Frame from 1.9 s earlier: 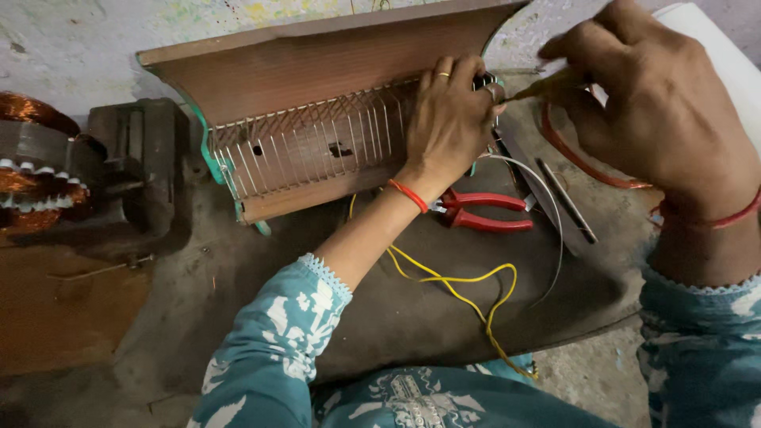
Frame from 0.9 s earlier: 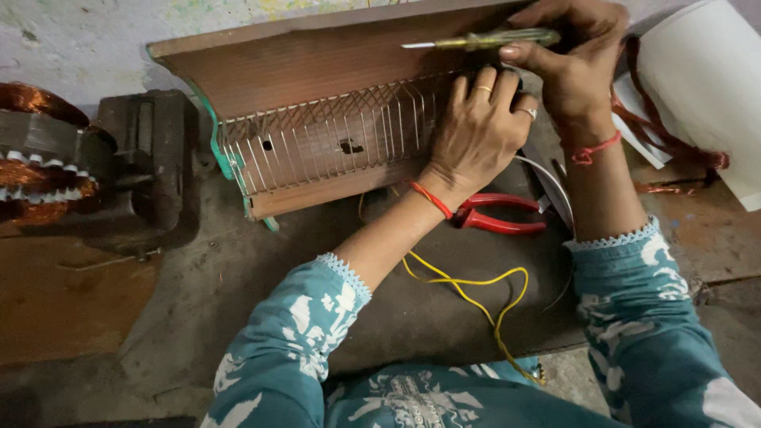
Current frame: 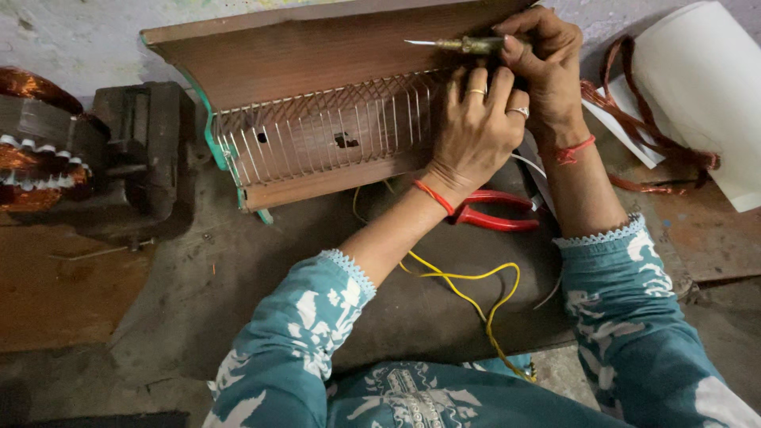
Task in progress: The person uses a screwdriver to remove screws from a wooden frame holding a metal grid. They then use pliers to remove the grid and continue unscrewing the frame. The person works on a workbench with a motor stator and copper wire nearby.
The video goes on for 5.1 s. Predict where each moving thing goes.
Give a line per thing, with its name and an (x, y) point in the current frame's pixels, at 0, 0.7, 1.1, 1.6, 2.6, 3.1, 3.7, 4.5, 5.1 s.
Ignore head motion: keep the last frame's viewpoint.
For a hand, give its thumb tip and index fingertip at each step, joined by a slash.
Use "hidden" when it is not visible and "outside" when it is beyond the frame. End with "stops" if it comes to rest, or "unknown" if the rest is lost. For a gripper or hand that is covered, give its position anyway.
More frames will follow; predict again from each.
yellowish translucent screwdriver: (471, 45) (476, 38) (473, 57) (470, 60) (508, 136) (504, 125) (608, 92) (606, 92) (602, 93)
left hand: (518, 105)/(508, 96) (516, 107)/(511, 93) (435, 129)/(425, 86) (384, 175)/(325, 89) (364, 175)/(320, 95) (371, 172)/(321, 94) stops
right hand: (500, 43)/(503, 33) (513, 27)/(516, 34) (497, 34)/(503, 43) (492, 38)/(496, 45) (538, 129)/(546, 131) (510, 133)/(555, 103) (620, 89)/(690, 71) (612, 79)/(679, 61) (605, 76)/(682, 57)

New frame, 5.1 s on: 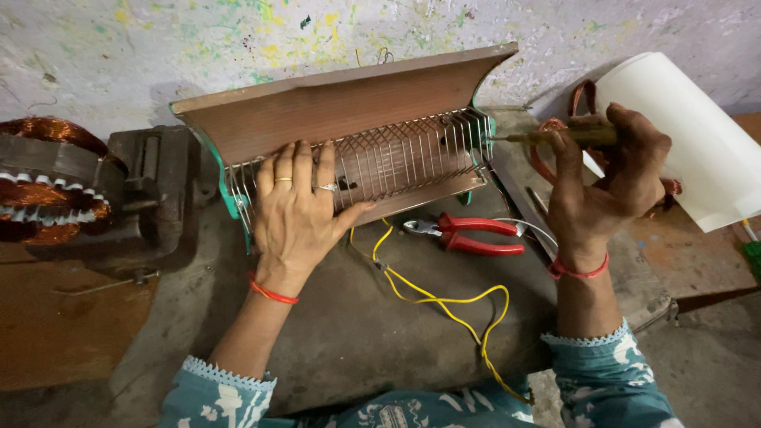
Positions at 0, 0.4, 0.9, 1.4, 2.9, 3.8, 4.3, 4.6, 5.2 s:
yellowish translucent screwdriver: (556, 139) (560, 140) (521, 156) (524, 148) (488, 163) (487, 163) (502, 155) stops
right hand: (558, 125)/(612, 112) (559, 128)/(614, 116) (513, 143)/(539, 134) (501, 135)/(523, 129) (485, 139)/(500, 138) (492, 141)/(502, 142) (488, 139)/(507, 145) (486, 140)/(504, 143) (487, 140)/(500, 140)

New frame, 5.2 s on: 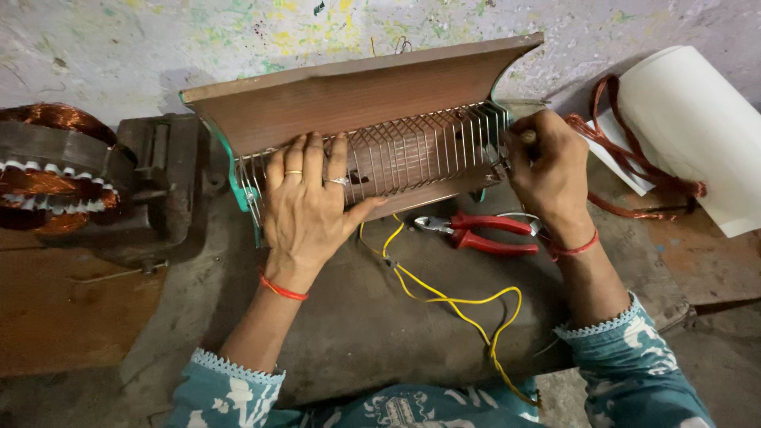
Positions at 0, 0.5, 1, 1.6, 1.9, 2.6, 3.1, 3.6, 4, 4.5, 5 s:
brown curved frame with metal grid: (365, 138) (367, 137) (368, 137) (376, 144) stops
yellowish translucent screwdriver: (522, 145) (514, 149) (479, 200) (452, 221) (405, 147) (268, 134) (159, 214) (183, 226) (188, 229) (183, 223) (200, 218)
left hand: (384, 198)/(337, 135) (384, 199)/(339, 136) (382, 199)/(337, 134) (343, 214)/(270, 151) (317, 213)/(264, 159) (284, 162)/(231, 112) (186, 203)/(40, 211) (206, 219)/(84, 241) (217, 219)/(106, 237) (193, 221)/(161, 201) (238, 223)/(234, 193)
right hand: (508, 134)/(522, 133) (514, 134)/(522, 132) (492, 211)/(477, 194) (459, 253)/(443, 239) (400, 183)/(385, 166) (301, 161)/(286, 132) (332, 174)/(318, 146) stops

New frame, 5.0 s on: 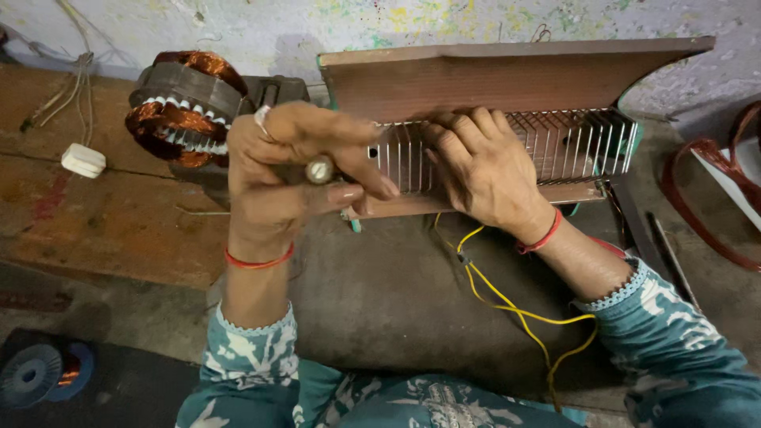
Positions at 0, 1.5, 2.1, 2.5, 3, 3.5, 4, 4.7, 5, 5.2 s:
yellowish translucent screwdriver: (321, 172) (346, 171) (284, 147) (281, 148) (284, 162) (307, 158) (307, 162) (355, 186) (338, 198) (340, 188)
left hand: (351, 185)/(357, 155) (354, 177)/(355, 138) (280, 151)/(295, 132) (263, 146)/(253, 127) (300, 158)/(266, 143) (306, 174)/(307, 127) (315, 182)/(303, 132) (375, 194)/(381, 165) (338, 209)/(369, 197) (338, 207)/(361, 184)
right hand: (430, 155)/(423, 125) (430, 160)/(420, 130) (362, 192)/(364, 163) (395, 178)/(409, 129) stops

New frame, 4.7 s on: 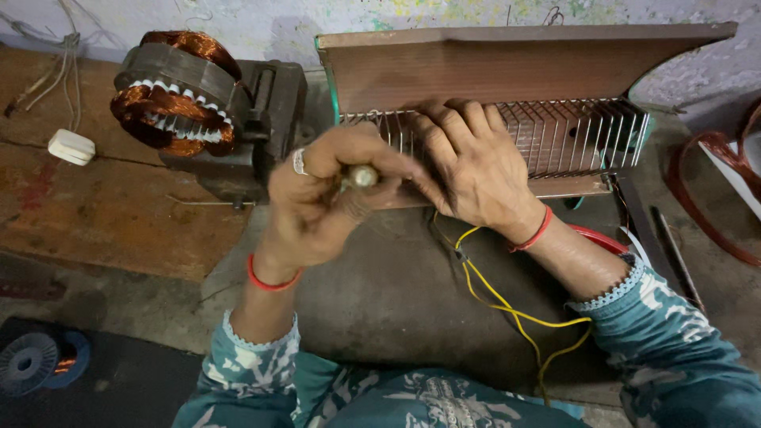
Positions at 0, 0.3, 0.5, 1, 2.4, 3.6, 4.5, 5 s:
yellowish translucent screwdriver: (360, 178) (343, 191) (344, 181) (351, 181) (305, 205) (395, 102) (401, 111) (392, 132)
left hand: (381, 187)/(388, 156) (343, 203)/(375, 191) (343, 201)/(367, 176) (356, 199)/(380, 171) (326, 222)/(334, 175) (376, 88)/(409, 54) (377, 177)/(365, 140) (371, 170)/(364, 139)
right hand: (404, 174)/(412, 116) (402, 172)/(413, 116) (402, 171)/(413, 114) (405, 172)/(412, 116) (400, 171)/(408, 113) (359, 145)/(366, 65) (382, 141)/(449, 47) (379, 153)/(424, 84)

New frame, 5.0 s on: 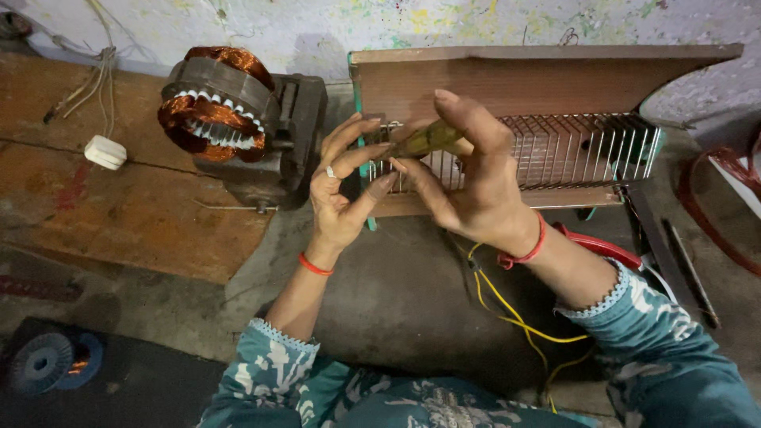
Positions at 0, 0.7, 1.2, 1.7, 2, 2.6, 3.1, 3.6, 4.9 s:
yellowish translucent screwdriver: (416, 144) (408, 153) (406, 157) (393, 164) (390, 157) hidden hidden hidden hidden
left hand: (391, 180)/(385, 150) (390, 178)/(385, 153) (389, 179)/(383, 154) (387, 177)/(386, 155) (384, 172)/(384, 152) stops
right hand: (401, 163)/(450, 99) (399, 171)/(423, 112) (397, 175)/(416, 127) (385, 192)/(399, 148) (419, 175)/(413, 164) (404, 183)/(397, 159) (374, 217)/(368, 185) (398, 227)/(381, 151) (415, 249)/(404, 218)

